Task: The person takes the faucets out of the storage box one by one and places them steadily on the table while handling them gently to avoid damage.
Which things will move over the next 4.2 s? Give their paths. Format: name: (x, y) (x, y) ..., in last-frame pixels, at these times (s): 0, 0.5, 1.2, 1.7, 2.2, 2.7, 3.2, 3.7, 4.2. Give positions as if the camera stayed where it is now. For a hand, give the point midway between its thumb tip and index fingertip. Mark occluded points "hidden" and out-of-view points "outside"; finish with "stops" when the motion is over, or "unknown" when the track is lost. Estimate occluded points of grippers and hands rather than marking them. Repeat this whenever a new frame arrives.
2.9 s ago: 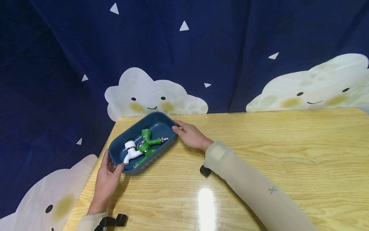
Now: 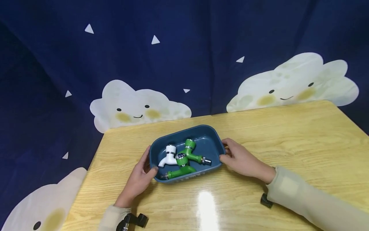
blue plastic storage box: (187, 154) (198, 155) (206, 158) (211, 160) (214, 161) (217, 163) stops
green faucet with metal nozzle: (190, 153) (200, 155) (207, 158) (211, 159) (214, 161) (217, 162) stops
left hand: (155, 156) (164, 155) (171, 156) (175, 157) (177, 158) (180, 160) (180, 160) (180, 159) (180, 163)
right hand: (222, 149) (233, 152) (241, 155) (246, 158) (250, 159) (254, 158) stops

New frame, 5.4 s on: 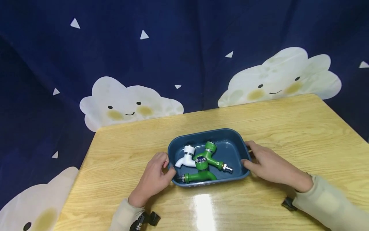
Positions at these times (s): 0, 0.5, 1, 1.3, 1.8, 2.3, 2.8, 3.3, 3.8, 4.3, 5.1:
right hand: (243, 151) (243, 142) (227, 147) (221, 151) (212, 156) (211, 158) (212, 158) (212, 157) (210, 157) (208, 158) (207, 157)

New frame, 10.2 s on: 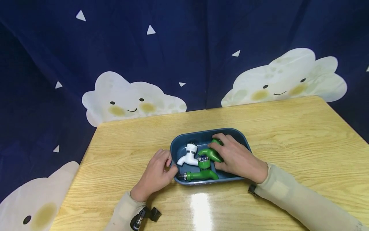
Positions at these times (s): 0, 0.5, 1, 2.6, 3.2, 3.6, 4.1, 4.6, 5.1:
green faucet with metal nozzle: (212, 152) (212, 152) (212, 151) (213, 148) (213, 146) (214, 145) (215, 144) (216, 142) (218, 141)
right hand: (213, 155) (213, 154) (213, 154) (213, 150) (213, 147) (214, 147) (216, 146) stops

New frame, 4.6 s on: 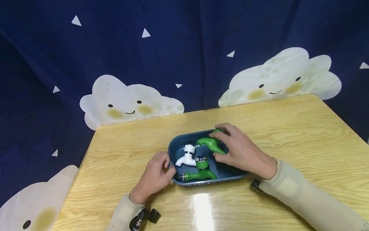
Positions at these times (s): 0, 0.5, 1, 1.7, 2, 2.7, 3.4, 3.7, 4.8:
green faucet with metal nozzle: (213, 142) (215, 141) (216, 140) (217, 141) (219, 142) (221, 146) (224, 146) (226, 143) (228, 142)
right hand: (214, 145) (215, 144) (216, 143) (218, 144) (220, 145) (221, 149) (224, 149) (227, 146) (228, 145)

